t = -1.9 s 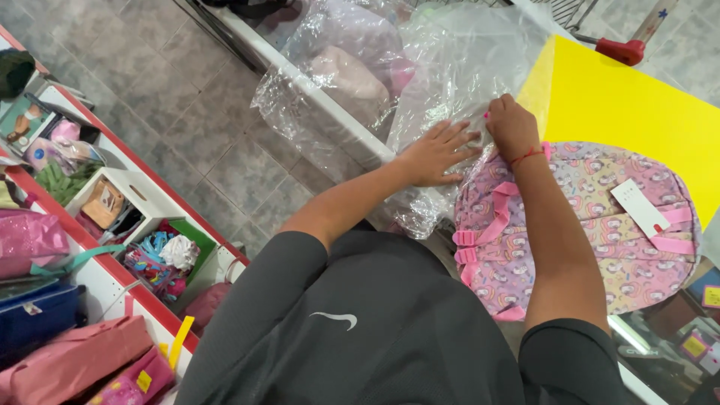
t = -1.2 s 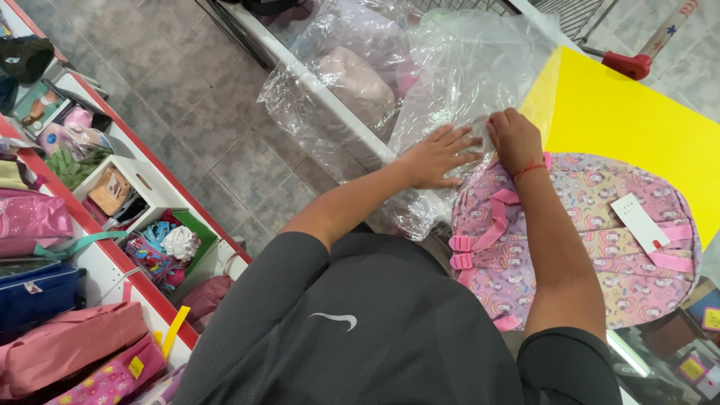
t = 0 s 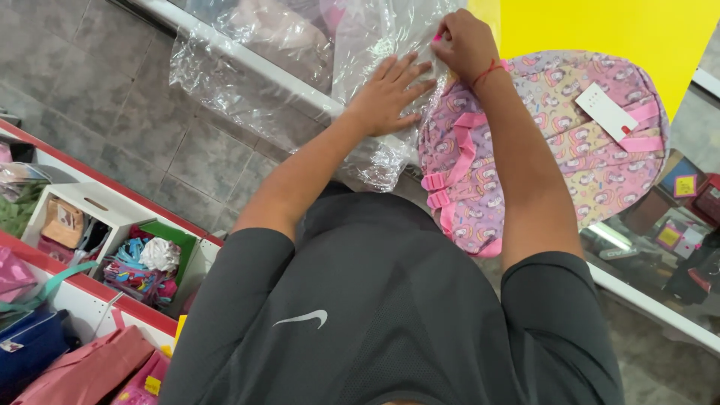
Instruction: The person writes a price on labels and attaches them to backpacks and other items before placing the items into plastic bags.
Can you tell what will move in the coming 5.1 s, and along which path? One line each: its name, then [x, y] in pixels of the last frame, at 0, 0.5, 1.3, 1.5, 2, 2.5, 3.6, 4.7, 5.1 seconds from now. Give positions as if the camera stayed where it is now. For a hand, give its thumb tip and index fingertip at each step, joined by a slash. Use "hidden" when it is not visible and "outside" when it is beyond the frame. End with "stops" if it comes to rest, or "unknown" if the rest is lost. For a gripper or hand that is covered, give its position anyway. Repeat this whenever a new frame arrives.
right hand: [434, 41]/[442, 35] [438, 26]/[444, 30] [445, 43]/[440, 38] [441, 39]/[441, 35] [439, 42]/[440, 43] [440, 42]/[437, 37] [433, 37]/[439, 37] [438, 30]/[445, 35] [436, 44]/[441, 46]

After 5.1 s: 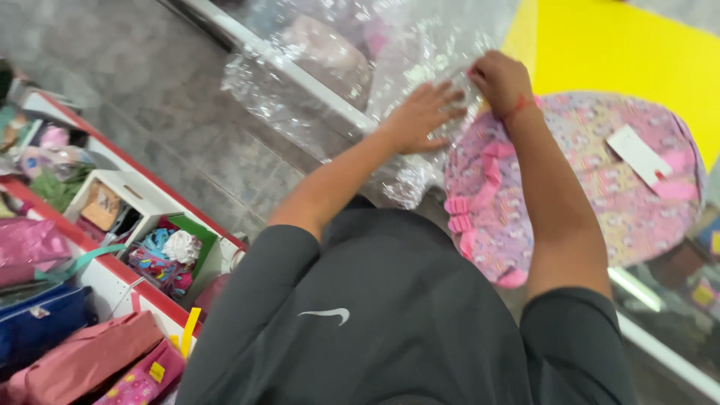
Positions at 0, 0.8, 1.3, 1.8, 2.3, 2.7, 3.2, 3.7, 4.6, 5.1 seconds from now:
small pink price sticker: [472, 71] hidden hidden [497, 57] [493, 62] [463, 87] [423, 96] [407, 86] [376, 64] [375, 61]
left hand: [453, 143]/[470, 109] [452, 143]/[468, 110] [449, 140]/[465, 106] [452, 142]/[470, 110] [452, 141]/[470, 109] [452, 88]/[459, 74] [426, 102]/[427, 88] [405, 92]/[407, 85] [375, 65]/[376, 67] [376, 61]/[377, 61]
right hand: [472, 74]/[477, 76] [471, 77]/[475, 67] [475, 60]/[480, 67] [503, 50]/[501, 56] [501, 61]/[489, 57] [469, 87]/[469, 80] [428, 95]/[435, 90] [409, 86]/[414, 80] [382, 64]/[376, 59] [373, 59]/[376, 58]

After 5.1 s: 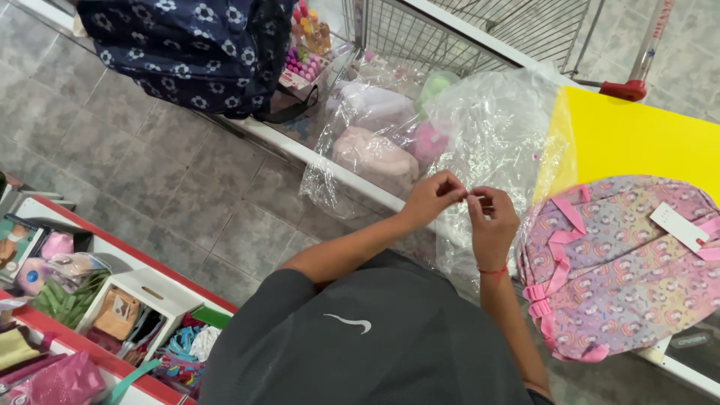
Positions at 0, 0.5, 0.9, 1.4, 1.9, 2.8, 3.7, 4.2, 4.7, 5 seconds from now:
small pink price sticker: [467, 194] [467, 203] [465, 207] [459, 207] [458, 211] hidden hidden hidden hidden hidden
left hand: [463, 191]/[462, 189] [465, 204]/[461, 199] [463, 201]/[462, 199] [460, 209]/[460, 207] [460, 212]/[458, 209] [497, 210]/[508, 187] [514, 176]/[522, 156] [507, 177]/[517, 151] stops
right hand: [470, 196]/[472, 194] [471, 199]/[473, 200] [469, 200]/[474, 201] [461, 207]/[464, 207] [457, 215]/[463, 209] [546, 179]/[541, 179] [517, 162]/[520, 161] stops

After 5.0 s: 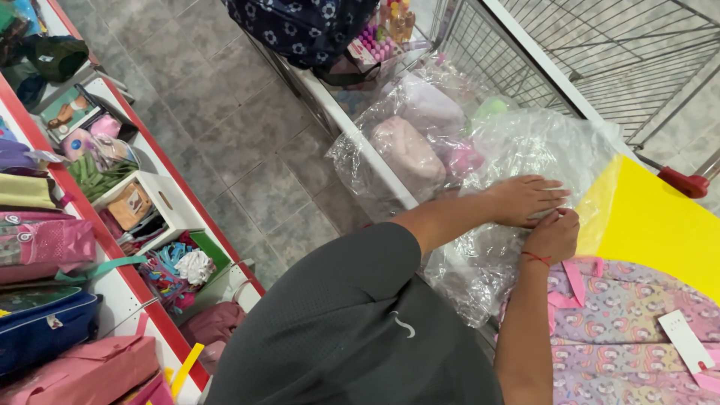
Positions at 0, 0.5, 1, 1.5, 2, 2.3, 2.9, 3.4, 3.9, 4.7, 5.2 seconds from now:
right hand: [557, 213]/[561, 212] [559, 212]/[567, 210] [564, 210]/[566, 212] [566, 209]/[570, 212] [566, 207]/[571, 212] [567, 207]/[566, 213] [567, 224]/[561, 218] [570, 221]/[579, 204] [568, 208]/[570, 204] [567, 206]/[566, 205] [569, 213]/[582, 199]

